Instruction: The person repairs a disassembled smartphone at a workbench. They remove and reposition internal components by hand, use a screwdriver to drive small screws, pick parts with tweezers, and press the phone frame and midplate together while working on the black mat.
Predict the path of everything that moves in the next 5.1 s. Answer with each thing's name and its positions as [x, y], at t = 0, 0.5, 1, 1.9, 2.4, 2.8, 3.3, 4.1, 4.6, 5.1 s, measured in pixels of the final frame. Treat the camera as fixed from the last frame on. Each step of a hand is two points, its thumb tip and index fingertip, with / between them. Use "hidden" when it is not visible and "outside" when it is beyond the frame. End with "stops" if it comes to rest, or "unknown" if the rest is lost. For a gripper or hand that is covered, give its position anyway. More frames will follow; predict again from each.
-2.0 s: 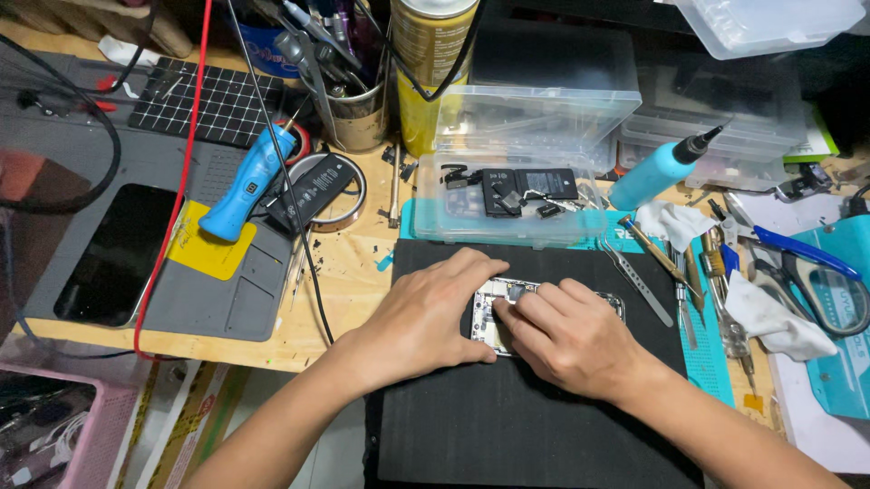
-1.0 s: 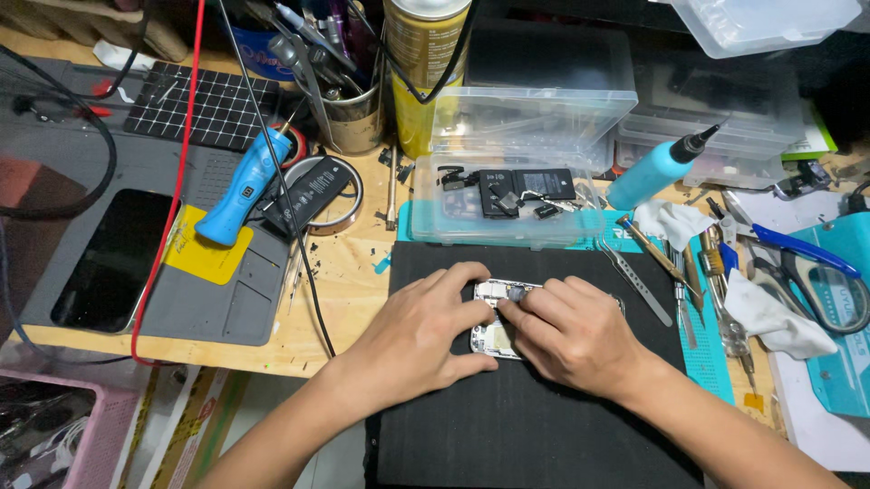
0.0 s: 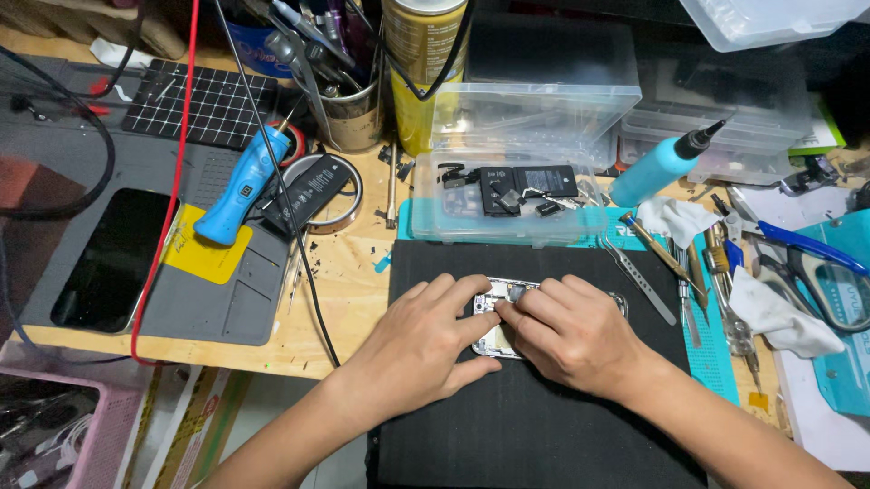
left hand: [491, 369]/[495, 315] [492, 371]/[494, 323] [489, 349]/[480, 327] [504, 357]/[507, 326] [505, 356]/[504, 328] [502, 355]/[503, 326] [500, 350]/[499, 324] [517, 357]/[520, 324] stops
right hand: [513, 331]/[498, 304] [531, 330]/[514, 302] [539, 338]/[518, 309] [530, 343]/[524, 323] [535, 336]/[521, 307] [531, 335]/[518, 308] [534, 348]/[530, 331] [552, 342]/[532, 310] [545, 339]/[529, 310] [547, 347]/[530, 312]

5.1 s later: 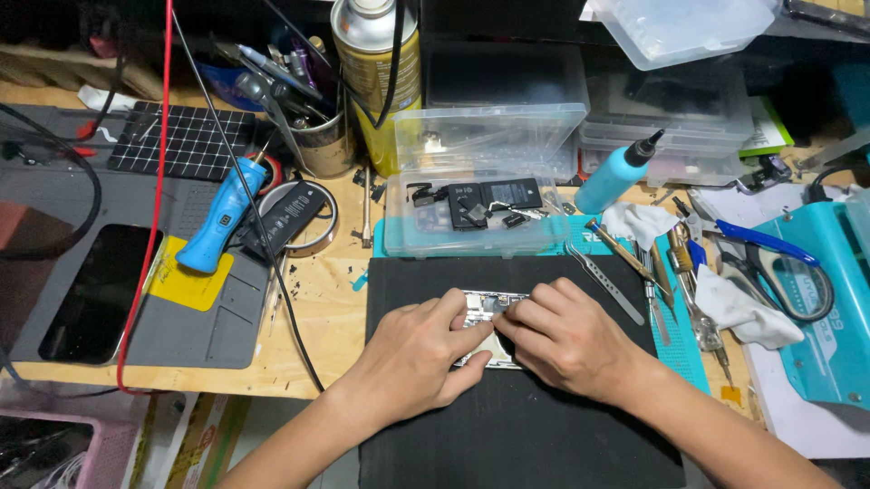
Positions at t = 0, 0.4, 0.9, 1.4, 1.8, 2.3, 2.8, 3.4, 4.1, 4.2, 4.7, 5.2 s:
opened smartphone housing: [526, 333] [526, 333] [524, 335] [516, 307] [502, 309] [491, 327] [493, 335] [494, 338] [489, 334] stops
left hand: [486, 360]/[486, 330] [468, 367]/[462, 292] [463, 376]/[474, 271] [494, 316]/[459, 219] [489, 265]/[489, 258] [494, 276]/[490, 279] [498, 272]/[489, 274] [497, 276]/[488, 280] [492, 270]/[483, 271] [487, 268]/[479, 269] [505, 286]/[491, 283] [505, 294]/[492, 288]
right hand: [518, 352]/[497, 319] [506, 349]/[479, 318] [496, 322]/[491, 281] [536, 265]/[516, 258] [546, 272]/[531, 263] [530, 283]/[521, 260] [524, 288]/[518, 272] [521, 290]/[514, 281] [515, 286]/[509, 275] [522, 283]/[513, 271] [526, 281]/[518, 271] [528, 286]/[519, 278]

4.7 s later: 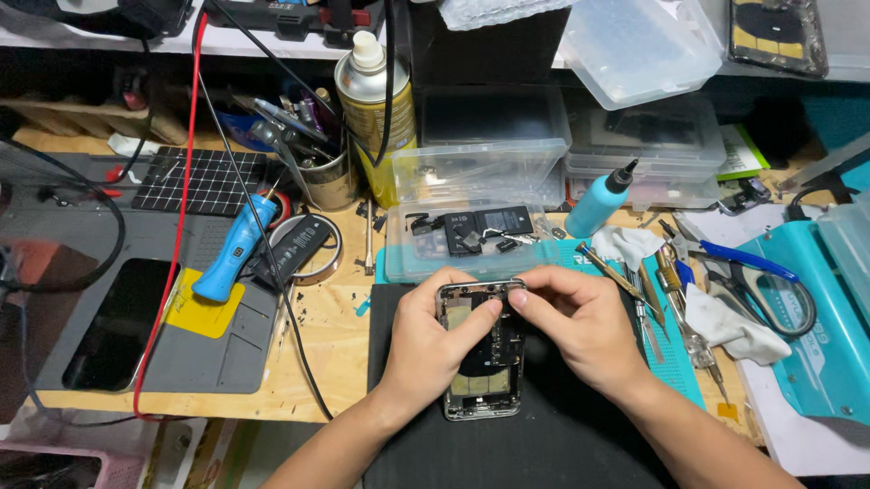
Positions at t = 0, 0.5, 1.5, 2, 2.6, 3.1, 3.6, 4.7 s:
opened smartphone housing: [481, 350] [481, 353] [470, 344] [473, 335] stops
left hand: [497, 305]/[484, 303] [497, 312]/[485, 308] [480, 299]/[473, 298] [482, 313]/[483, 293] [476, 305]/[480, 293] [475, 303]/[480, 290] [473, 291]/[477, 286] [478, 306]/[483, 296]
right hand: [518, 300]/[510, 292] [519, 306]/[511, 298] [507, 302]/[492, 293] [511, 303]/[504, 299] [504, 312]/[494, 300] stops

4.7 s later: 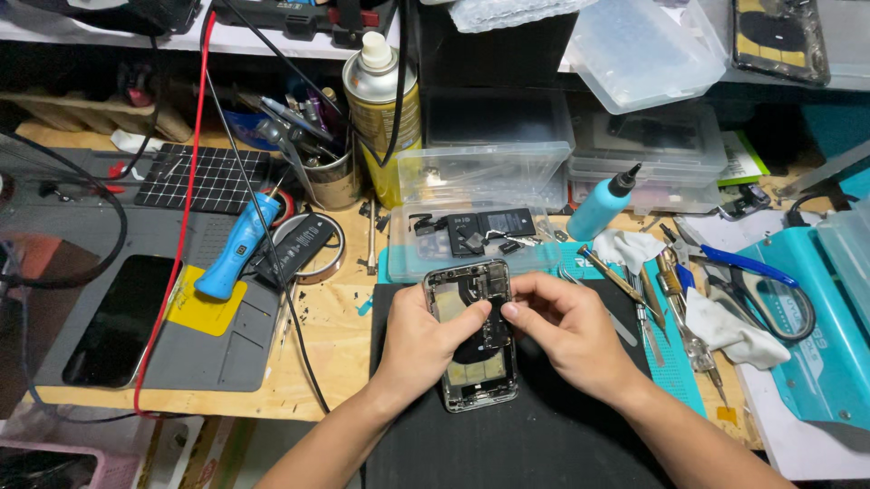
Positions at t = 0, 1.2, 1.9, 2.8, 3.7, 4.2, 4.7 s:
opened smartphone housing: [472, 336] [477, 327] [476, 327] [463, 314] [555, 312] [541, 338] [513, 342]
left hand: [483, 306]/[488, 296] [488, 312]/[494, 298] [488, 310]/[491, 297] [466, 295]/[467, 285] [507, 360]/[494, 243] [494, 392]/[502, 280] [498, 406]/[497, 353]
right hand: [509, 312]/[498, 299] [515, 306]/[506, 294] [515, 305]/[506, 293] [478, 372]/[503, 285] [567, 358]/[585, 251] [559, 387]/[557, 272] [558, 354]/[552, 300]

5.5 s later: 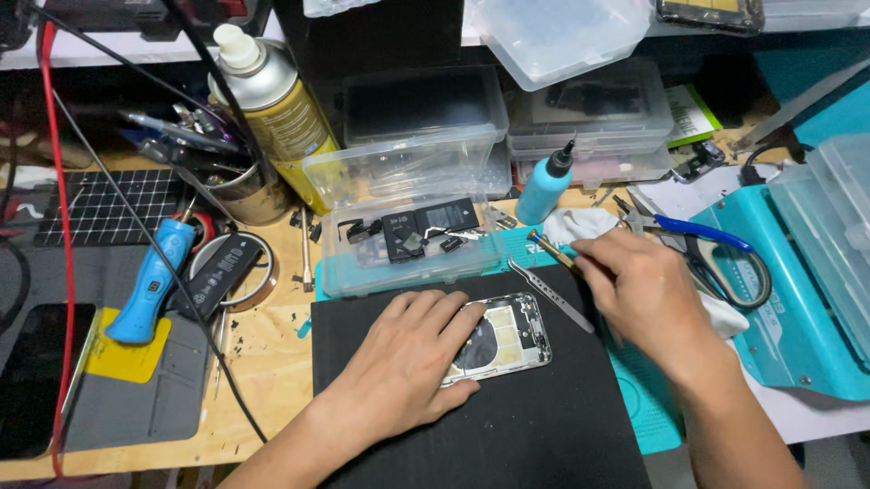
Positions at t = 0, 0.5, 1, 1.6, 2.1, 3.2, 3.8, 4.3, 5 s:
brass precision screwdriver: [605, 279] [605, 279] [605, 279] [570, 276] [533, 273] [518, 198] [533, 192] [538, 197] [551, 212]
small crumpled white cloth: [578, 225] [578, 225] [582, 204] [606, 187] stops
left hand: [470, 390]/[478, 308] [495, 302]/[484, 274] [482, 295]/[469, 283] [430, 299]/[426, 291] [427, 347]/[423, 306] [340, 241]/[334, 233] [374, 227]/[361, 214] [421, 250]/[402, 199] [408, 245]/[406, 206]
right hand: [580, 264]/[578, 248] [615, 244]/[611, 230] [611, 191]/[614, 183] [611, 227]/[626, 233] [551, 249]/[538, 248] [513, 208]/[510, 188] [529, 200]/[531, 181] [533, 203]/[535, 184] [544, 196]/[535, 195]

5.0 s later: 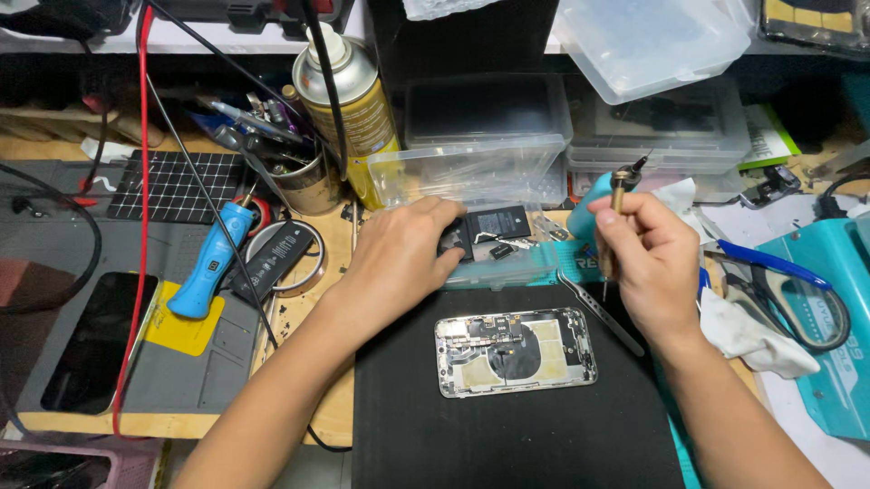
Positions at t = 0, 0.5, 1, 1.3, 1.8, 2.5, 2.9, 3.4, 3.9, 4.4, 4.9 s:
brass precision screwdriver: [612, 231] [612, 230] [575, 263] [542, 299] [553, 277] [571, 265] [561, 282] [556, 294] [530, 343] [524, 359] [618, 317]
small black camera module: hidden hidden [487, 268] [495, 283] [493, 275] [498, 276] [494, 289] [497, 299] [486, 295] [481, 291] hidden
curved metal tweezers: [604, 315] [604, 315] hidden hidden hidden hidden hidden hidden hidden hidden [573, 268]
left hand: [457, 252]/[459, 212] [450, 250]/[453, 205] [464, 279]/[479, 233] [468, 275]/[497, 256] [479, 280]/[496, 261] [476, 295]/[487, 253] [480, 293]/[474, 245] [484, 297]/[485, 260] [484, 301]/[488, 253] [470, 287]/[464, 243] [514, 324]/[508, 262]
right hand: [604, 214]/[593, 212] [601, 219]/[586, 219] [551, 262]/[557, 253] [504, 301]/[515, 264] [515, 290]/[517, 260] [529, 281]/[525, 269] [519, 295]/[519, 279] [512, 308]/[511, 283] [519, 315]/[499, 294] [500, 314]/[505, 302] [575, 278]/[590, 267]

